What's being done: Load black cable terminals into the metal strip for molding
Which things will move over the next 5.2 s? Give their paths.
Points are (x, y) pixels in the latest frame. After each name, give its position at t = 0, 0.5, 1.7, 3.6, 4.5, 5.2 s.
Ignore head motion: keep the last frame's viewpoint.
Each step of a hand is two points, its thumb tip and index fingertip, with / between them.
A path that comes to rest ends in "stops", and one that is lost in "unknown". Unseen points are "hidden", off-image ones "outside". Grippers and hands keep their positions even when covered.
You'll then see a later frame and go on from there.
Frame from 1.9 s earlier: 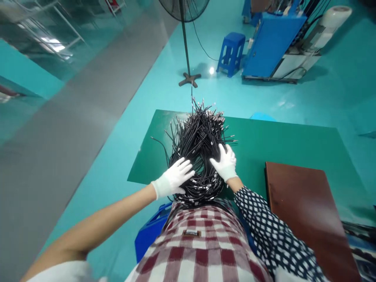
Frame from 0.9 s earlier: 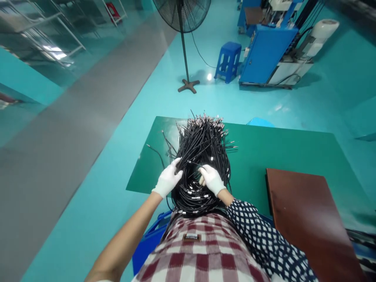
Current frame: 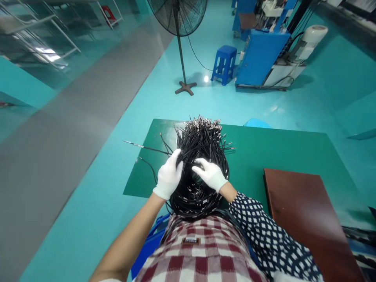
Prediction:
left hand: (181, 163)/(179, 150) (167, 163)/(163, 153) (185, 159)/(180, 152) (193, 157)/(185, 139) (184, 151)/(172, 137) (193, 156)/(192, 140)
right hand: (195, 166)/(196, 162) (213, 157)/(211, 161) (212, 162)/(216, 155) (207, 162)/(221, 147) (217, 161)/(230, 150) (210, 157)/(215, 139)

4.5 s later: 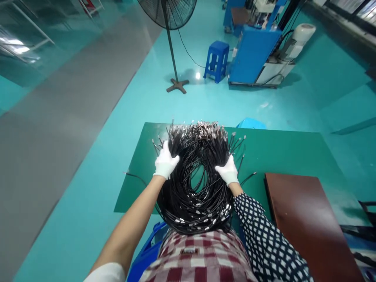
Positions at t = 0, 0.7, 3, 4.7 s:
left hand: (181, 158)/(167, 143) (191, 163)/(189, 145) (201, 155)/(191, 134) unknown
right hand: (216, 167)/(229, 154) (209, 162)/(214, 143) (205, 157)/(217, 139) (222, 204)/(221, 205)

